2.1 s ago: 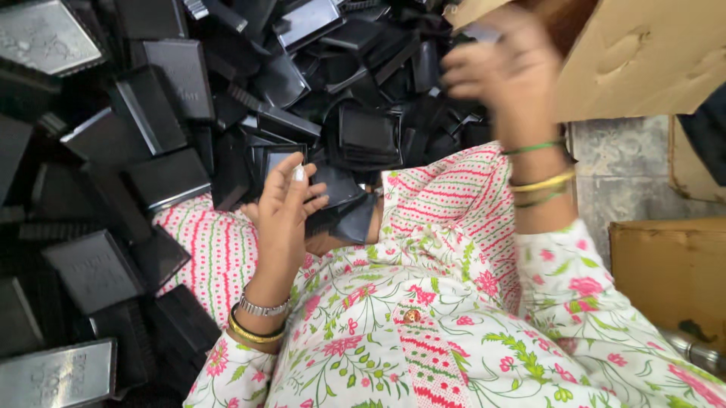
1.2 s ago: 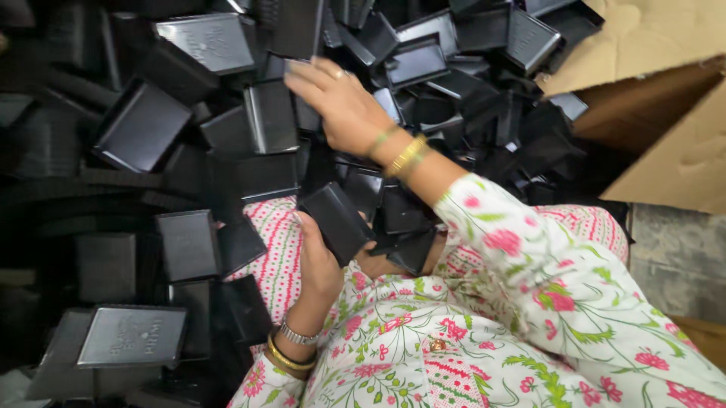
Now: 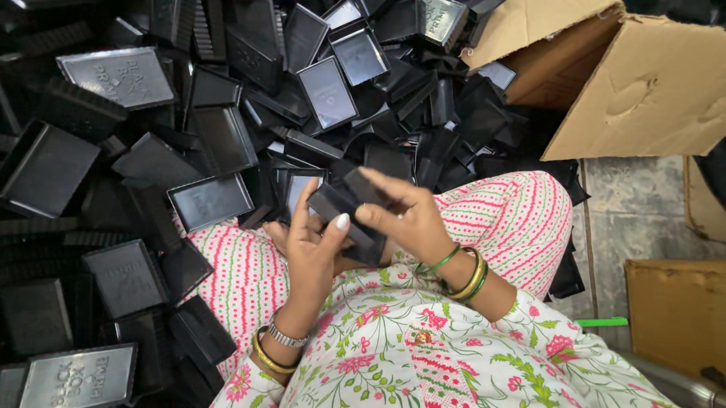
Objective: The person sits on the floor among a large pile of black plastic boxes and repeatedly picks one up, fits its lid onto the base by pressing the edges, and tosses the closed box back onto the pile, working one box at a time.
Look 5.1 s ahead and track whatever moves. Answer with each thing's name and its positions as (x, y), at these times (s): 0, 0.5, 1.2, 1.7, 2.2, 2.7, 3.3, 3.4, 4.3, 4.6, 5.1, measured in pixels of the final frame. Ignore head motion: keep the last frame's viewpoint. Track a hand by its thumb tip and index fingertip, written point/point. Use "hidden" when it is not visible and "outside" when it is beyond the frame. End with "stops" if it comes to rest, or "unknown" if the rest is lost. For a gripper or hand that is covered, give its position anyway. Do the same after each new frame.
black plastic box base: (340, 220) (348, 218) (481, 93) hidden hidden hidden hidden hidden hidden hidden hidden
black ribbed box lid: (363, 190) (355, 211) (481, 90) hidden hidden hidden hidden hidden hidden hidden hidden
black plastic box base: (328, 93) (328, 93) (328, 93) (323, 86) (339, 211) (320, 204) (343, 215) (341, 208) (356, 212) (387, 175) hidden
black ribbed box lid: hidden hidden hidden hidden (346, 201) (358, 183) (359, 200) (366, 190) (361, 208) (387, 172) hidden
left hand: (342, 223)/(317, 183) (354, 222)/(324, 178) (339, 206)/(340, 183) (323, 213)/(328, 195) (327, 223)/(315, 193) (304, 203)/(316, 182) (336, 213)/(318, 171) (344, 216)/(319, 174) (350, 216)/(329, 179) (342, 202)/(345, 184) (339, 212)/(345, 196)
right hand: (361, 221)/(357, 180) (353, 247)/(358, 186) (486, 119)/(491, 118) (316, 122)/(319, 60) (345, 225)/(336, 179) (383, 181)/(371, 151) (364, 224)/(360, 182) (370, 222)/(361, 184) (367, 249)/(364, 196) (422, 180)/(418, 177) (449, 32)/outside

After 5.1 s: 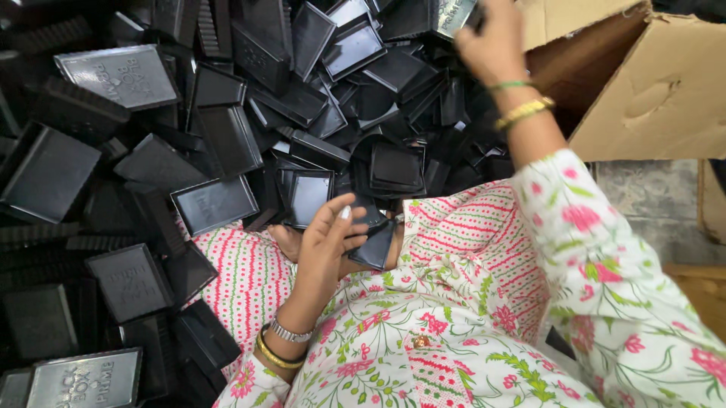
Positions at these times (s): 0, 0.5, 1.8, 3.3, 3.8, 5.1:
black ribbed box lid: (456, 16) (478, 47) (371, 273) (448, 120) hidden hidden
black plastic box base: hidden hidden hidden hidden (365, 134) (350, 217)
left hand: (343, 215)/(350, 198) (338, 215)/(345, 200) (353, 229)/(356, 196) (343, 209)/(349, 187) (337, 215)/(341, 195) (352, 215)/(325, 173)
right hand: (460, 29)/outside (454, 80)/(485, 40) (416, 305)/(360, 252) (481, 142)/(475, 135) (371, 126)/(375, 110) (376, 213)/(363, 186)

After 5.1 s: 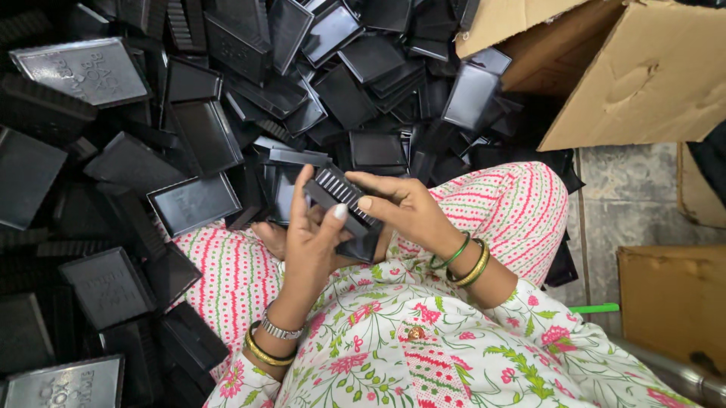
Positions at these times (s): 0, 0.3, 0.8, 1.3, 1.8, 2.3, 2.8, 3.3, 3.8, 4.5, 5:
black plastic box base: (336, 211) (326, 202) (354, 213) hidden hidden hidden hidden hidden hidden hidden hidden
black ribbed box lid: (345, 195) (351, 178) (363, 201) hidden hidden hidden hidden hidden hidden hidden hidden
black plastic box base: (471, 95) (471, 95) (471, 95) (471, 95) (415, 117) (314, 207) (324, 207) (349, 210) (435, 106) hidden hidden
black ribbed box lid: hidden hidden hidden hidden hidden (392, 10) (354, 187) (352, 204) (435, 101) hidden hidden
black plastic box base: (372, 57) (372, 57) (372, 57) (372, 57) (372, 57) (372, 57) (372, 57) (372, 57) (372, 57) (358, 54) (286, 191)
left hand: (338, 209)/(309, 167) (330, 209)/(299, 170) (321, 206)/(328, 185) (330, 203)/(333, 182) (327, 199)/(340, 181) (266, 197)/(318, 171) (320, 203)/(306, 162) (348, 213)/(324, 171) (321, 202)/(333, 182) (318, 204)/(324, 185) (308, 200)/(310, 177)
right hand: (362, 206)/(348, 178) (366, 196)/(353, 170) (370, 224)/(359, 204) (539, 43)/(549, 40) (430, 99)/(428, 84) (402, 49)/(395, 28) (374, 193)/(369, 166) (367, 240)/(355, 189) (468, 118)/(471, 125) (345, 89)/(343, 41) (347, 75)/(342, 62)

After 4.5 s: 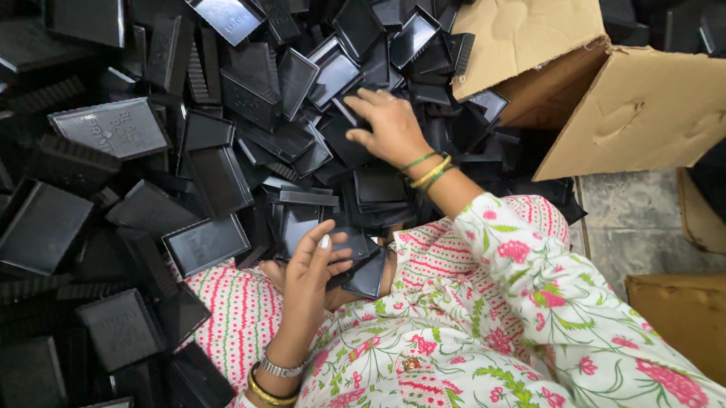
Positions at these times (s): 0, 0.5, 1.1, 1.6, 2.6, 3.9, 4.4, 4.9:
black plastic box base: (361, 104) (294, 234) (319, 232) (333, 252) (356, 249) hidden hidden hidden
black ribbed box lid: hidden hidden (393, 112) (352, 237) (361, 244) hidden hidden hidden
black plastic box base: hidden hidden hidden (405, 158) (405, 158) (405, 158) (352, 208) (326, 244)
left hand: (324, 242)/(330, 223) (314, 240)/(315, 216) (289, 236)/(310, 210) (341, 254)/(316, 209) (367, 269)/(331, 209) (342, 239)/(346, 218) (340, 242)/(328, 211) (292, 236)/(310, 206)
right hand: (349, 133)/(347, 91) (351, 122)/(346, 110) (387, 140)/(399, 122) (376, 267)/(363, 223) (379, 281)/(367, 237) (566, 77)/(562, 64) (379, 218)/(383, 215) (417, 63)/(417, 50)

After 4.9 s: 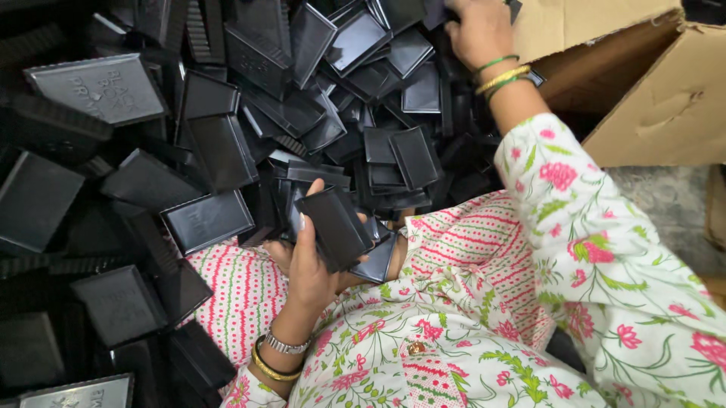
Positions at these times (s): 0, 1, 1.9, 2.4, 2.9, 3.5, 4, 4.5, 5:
black plastic box base: (335, 228) (358, 248) (382, 239) hidden hidden hidden hidden hidden hidden
black ribbed box lid: (445, 11) (373, 224) (386, 230) hidden hidden hidden hidden hidden hidden
black plastic box base: hidden hidden hidden hidden (354, 96) (374, 211) (368, 243) (353, 246) (369, 245)
black ribbed box lid: hidden hidden hidden (459, 45) (459, 45) (449, 48) (377, 207) (401, 245) (390, 246)
left hand: (299, 217)/(320, 184) (368, 250)/(346, 191) (368, 241)/(357, 197) (351, 228)/(359, 205) (330, 224)/(332, 197) (330, 231)/(356, 212) (353, 246)/(364, 223) (348, 244)/(339, 196) (377, 252)/(354, 195)
right hand: (446, 28)/(448, 11) (398, 238)/(387, 217) (397, 261)/(392, 219) (581, 19)/(578, 14) (356, 125)/(359, 117) (433, 79)/(440, 72) (397, 240)/(384, 221) (418, 240)/(408, 201) (405, 265)/(393, 214)

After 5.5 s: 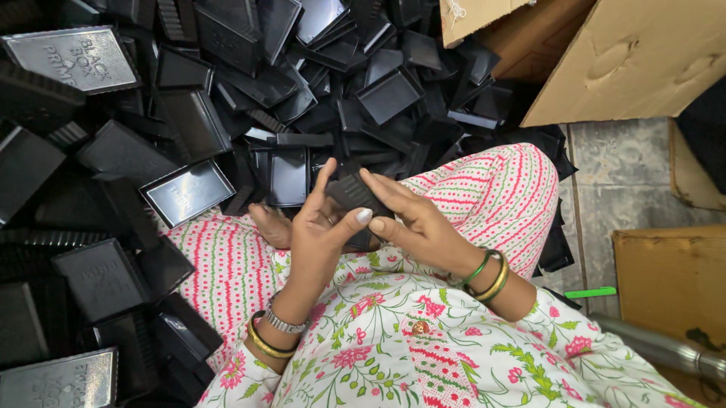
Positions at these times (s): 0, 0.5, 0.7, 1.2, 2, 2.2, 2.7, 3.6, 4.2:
black plastic box base: (355, 201) (363, 201) (363, 200) (368, 189) hidden hidden hidden hidden hidden
black ribbed box lid: (361, 193) (369, 193) (368, 192) (372, 182) hidden hidden hidden hidden hidden
black plastic box base: hidden (420, 45) (420, 45) (420, 45) (415, 42) (418, 43) (413, 39) (314, 188) (328, 188)
black ribbed box lid: hidden hidden hidden hidden hidden hidden hidden (386, 97) (354, 179)
left hand: (364, 216)/(336, 161) (367, 217)/(349, 164) (366, 219)/(348, 164) (354, 200)/(336, 154) (332, 190)/(339, 170) (336, 191)/(342, 173) (334, 196)/(339, 178) (284, 184)/(309, 157) (342, 194)/(314, 150)
right hand: (376, 222)/(363, 174) (381, 222)/(369, 174) (382, 225)/(370, 176) (376, 210)/(375, 166) (420, 58)/(416, 36) (429, 60)/(420, 39) (413, 48)/(412, 32) (391, 118)/(398, 100) (371, 205)/(359, 166)

